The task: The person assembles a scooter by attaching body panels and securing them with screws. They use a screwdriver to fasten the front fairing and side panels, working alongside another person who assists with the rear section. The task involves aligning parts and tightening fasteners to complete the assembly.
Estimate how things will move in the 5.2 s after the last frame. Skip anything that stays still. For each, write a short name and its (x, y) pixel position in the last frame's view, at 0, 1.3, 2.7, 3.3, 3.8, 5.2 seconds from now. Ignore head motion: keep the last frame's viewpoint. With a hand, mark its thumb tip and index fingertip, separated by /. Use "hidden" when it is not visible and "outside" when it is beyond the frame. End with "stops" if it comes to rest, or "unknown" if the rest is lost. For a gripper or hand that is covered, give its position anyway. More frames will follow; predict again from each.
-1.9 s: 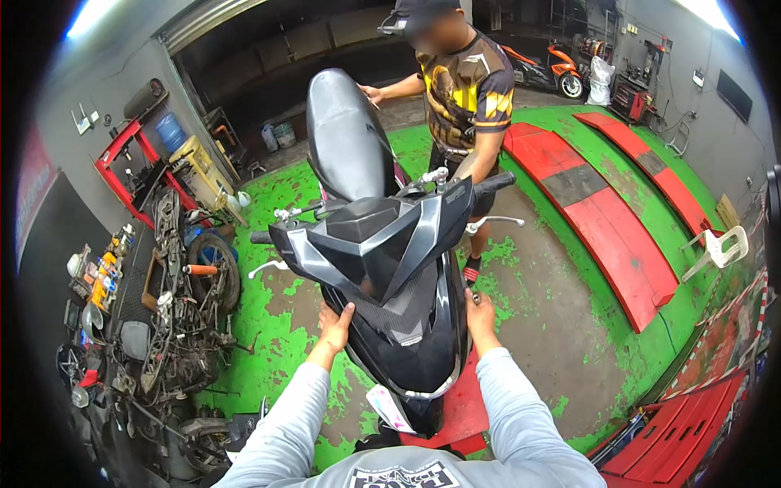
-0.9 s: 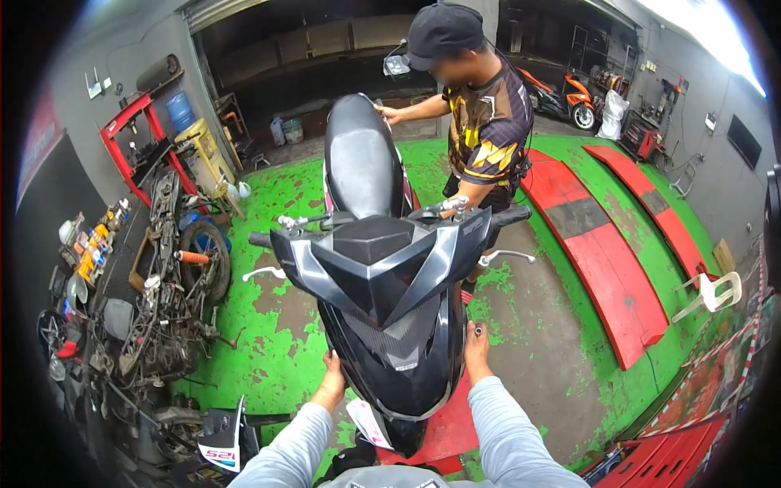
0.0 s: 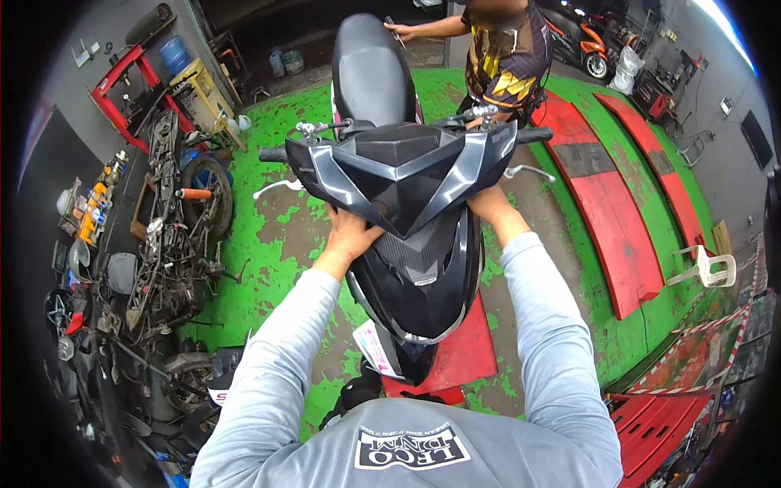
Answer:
metal socket wrench: hidden hidden (396, 331) (371, 285) (373, 285) (393, 263)
left hand: (382, 228)/(376, 208) (377, 224)/(376, 203) (399, 338)/(401, 326) (360, 294)/(362, 286) (367, 291)/(367, 283) (403, 273)/(392, 257)
right hand: (463, 193)/(460, 182) (442, 209)/(446, 194) (417, 344)/(411, 332) (394, 287)/(399, 278) (393, 284)/(399, 274) (398, 280)/(402, 281)

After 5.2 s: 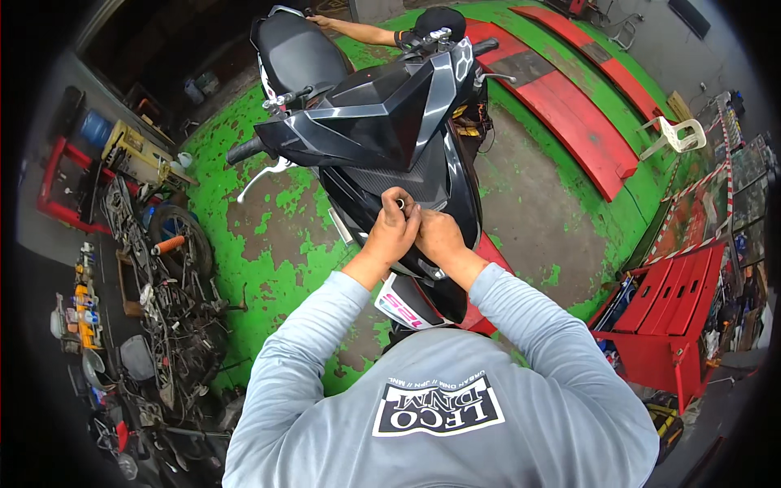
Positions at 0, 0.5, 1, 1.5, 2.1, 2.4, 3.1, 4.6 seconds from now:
metal socket wrench: (402, 205) (451, 217) (439, 194) (438, 186) (473, 158) (478, 165) (452, 166) (479, 156)
left hand: (416, 209)/(401, 197) (454, 225)/(457, 212) (439, 198)/(439, 184) (439, 185)/(437, 162) (487, 164)/(476, 144) (480, 164)/(474, 146) (471, 160)/(468, 154) (477, 164)/(468, 139)
right hand: (411, 221)/(415, 221) (458, 225)/(461, 214) (450, 196)/(452, 187) (446, 193)/(448, 184) (450, 190)/(449, 192) (447, 189)/(442, 195) (449, 189)/(450, 184) (452, 192)/(451, 188)

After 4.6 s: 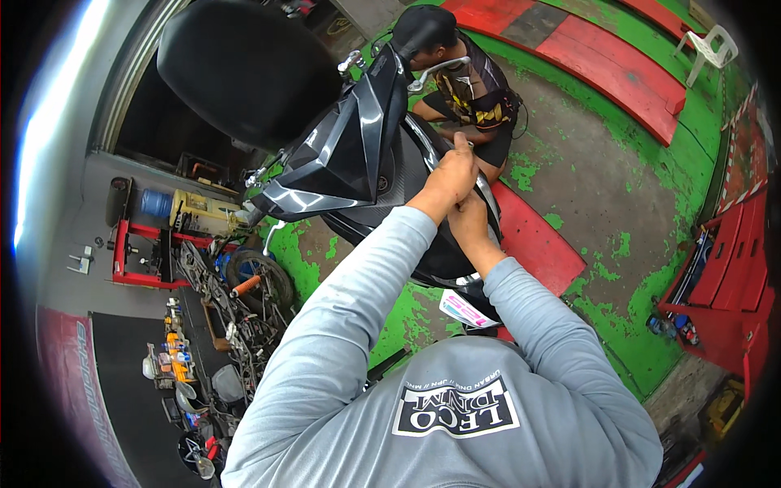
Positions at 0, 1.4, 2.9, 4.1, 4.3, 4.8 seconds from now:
metal socket wrench: (469, 151) (519, 316) hidden hidden hidden hidden
left hand: (468, 161)/(454, 137) (500, 318)/(503, 312) (489, 391)/(485, 385) (448, 458)/(446, 455) (435, 473)/(433, 469) (406, 435)/(403, 427)
right hand: (449, 199)/(447, 195) (540, 317)/(544, 319) unknown

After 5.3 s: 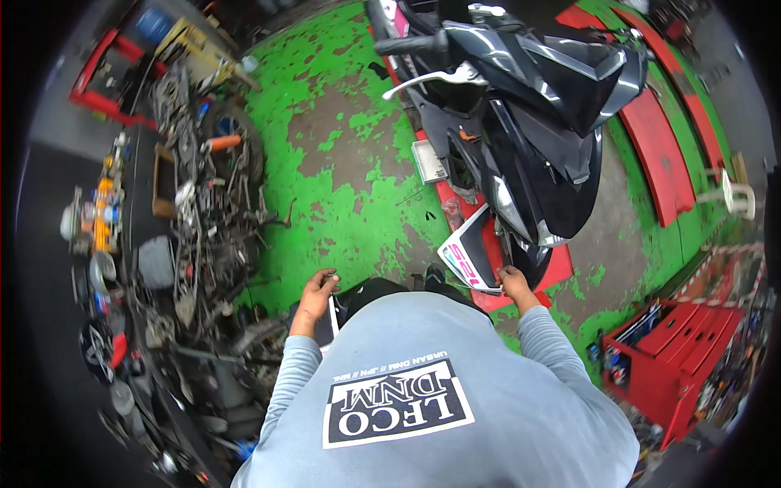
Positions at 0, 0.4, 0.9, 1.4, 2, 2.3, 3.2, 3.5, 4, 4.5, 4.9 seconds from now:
white and black 125 side panel: (470, 254) (470, 254) (470, 254) (474, 269) (462, 257) (458, 262) (444, 297) (445, 304) (444, 317) (469, 351) (521, 331)
left hand: (337, 278)/(335, 271) (362, 176)/(366, 164) (432, 133)/(452, 114) (469, 152)/(479, 139) (464, 154)/(474, 138) (465, 154)/(476, 138) (462, 156)/(474, 140) (463, 155)/(475, 139) (464, 155)/(474, 139) (465, 154)/(474, 135) (458, 151)/(470, 126)
right hand: (498, 270)/(497, 275) (479, 322)/(479, 327) (441, 273)/(438, 276) (475, 291)/(469, 296) (472, 276)/(471, 282) (457, 262)/(459, 275) (447, 339)/(456, 345) (454, 340)/(465, 342) (448, 362)/(454, 366) (468, 386)/(467, 388) (520, 352)/(521, 355)

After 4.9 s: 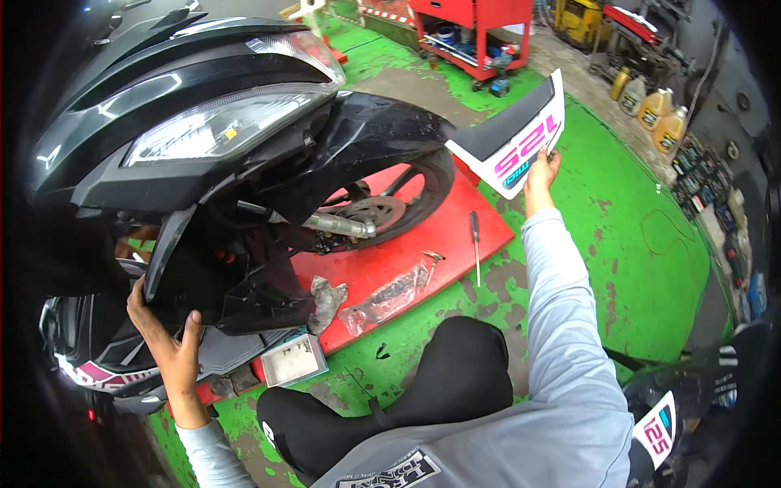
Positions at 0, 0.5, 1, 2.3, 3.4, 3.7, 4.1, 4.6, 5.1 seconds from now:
white and black 125 side panel: (519, 142) (449, 132) (424, 176) (409, 194) stops
white and black Mio 125 side panel: (653, 436) (653, 436) (653, 436) (653, 436) (648, 419) (681, 410) (687, 366) (368, 245) (352, 235)
left hand: (193, 312)/(139, 279) (189, 336)/(123, 296) (186, 342)/(117, 298) unknown
right hand: (545, 145)/(547, 144) (460, 141)/(460, 137) (438, 162)/(439, 156) (707, 399)/(700, 422) (676, 448)/(680, 443) unknown

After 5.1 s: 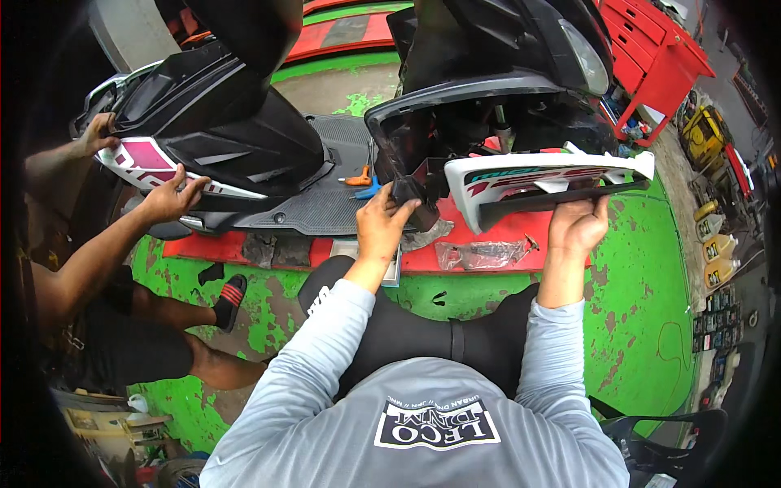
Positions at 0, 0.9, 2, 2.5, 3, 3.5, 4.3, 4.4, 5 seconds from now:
white and black Mio 125 side panel: (537, 183) (477, 138) (472, 131) (465, 130) (470, 128) (475, 123) (478, 122) (478, 126) (455, 124)
left hand: (411, 203)/(395, 183) (401, 176)/(365, 134) (394, 142)/(380, 99) (393, 142)/(383, 98) (428, 132)/(396, 94) (457, 123)/(412, 91) (464, 122)/(416, 90) (464, 124)/(420, 88) (449, 120)/(406, 76)
right hand: (609, 191)/(599, 165) (570, 149)/(554, 122) (582, 133)/(578, 126) (594, 101)/(576, 95) (601, 96)/(575, 91) (652, 150)/(642, 136) (452, 199)/(462, 181) (441, 222)/(447, 205) (443, 221)/(449, 206)

